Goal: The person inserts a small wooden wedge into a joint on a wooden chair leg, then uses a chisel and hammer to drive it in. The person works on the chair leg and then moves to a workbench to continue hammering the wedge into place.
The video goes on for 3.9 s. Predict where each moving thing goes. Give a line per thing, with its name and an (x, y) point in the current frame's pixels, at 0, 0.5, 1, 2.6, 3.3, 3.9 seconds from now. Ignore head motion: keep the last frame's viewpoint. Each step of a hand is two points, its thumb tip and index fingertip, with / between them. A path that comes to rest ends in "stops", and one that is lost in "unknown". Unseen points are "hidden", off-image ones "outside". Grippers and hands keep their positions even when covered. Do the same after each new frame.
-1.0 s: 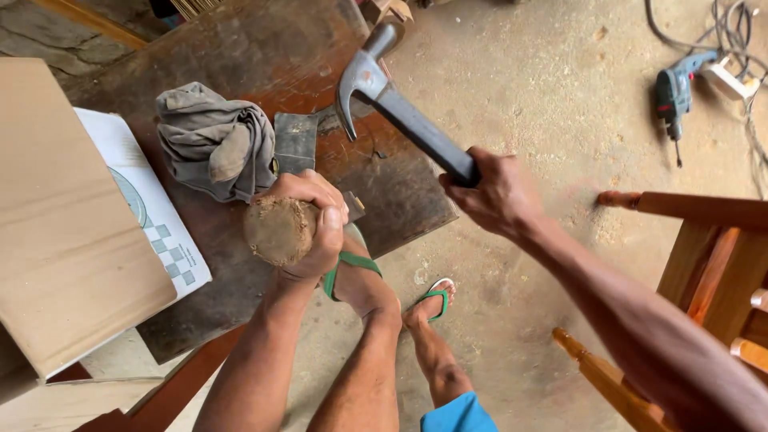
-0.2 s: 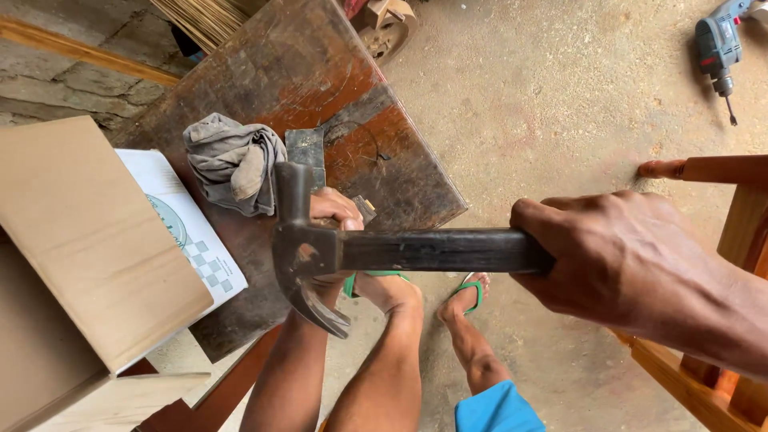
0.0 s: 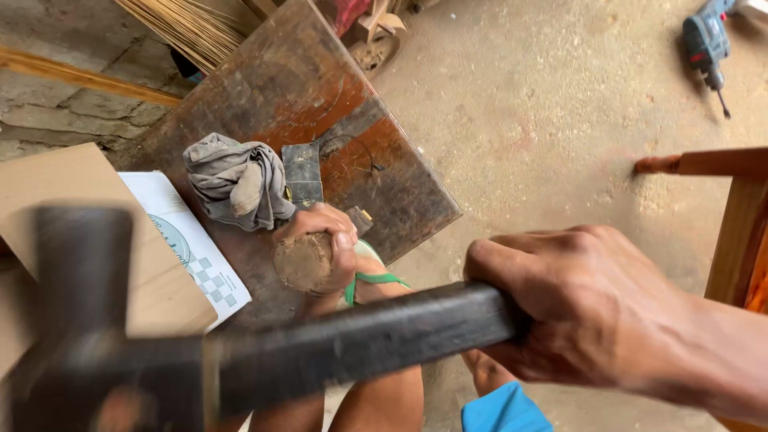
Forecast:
claw hammer with black handle: (288, 358) (356, 270) (324, 280) (360, 195) (353, 205) (353, 205)
wooden-handled chisel: (307, 258) (305, 249) (292, 254) (179, 255) (235, 356) (255, 252)
small wooden wedge: (360, 220) (360, 220) (360, 220) (360, 220) (360, 220) (397, 202)
left hand: (349, 237)/(339, 233) (341, 233)/(331, 233) (326, 244)/(318, 245) (179, 236)/(178, 225) (278, 338)/(254, 336) (299, 317)/(312, 302)
right hand: (493, 340)/(491, 306) (475, 381)/(466, 369) (481, 379)/(477, 370) (441, 260)/(456, 244) (350, 260)/(332, 247) (376, 245)/(370, 239)

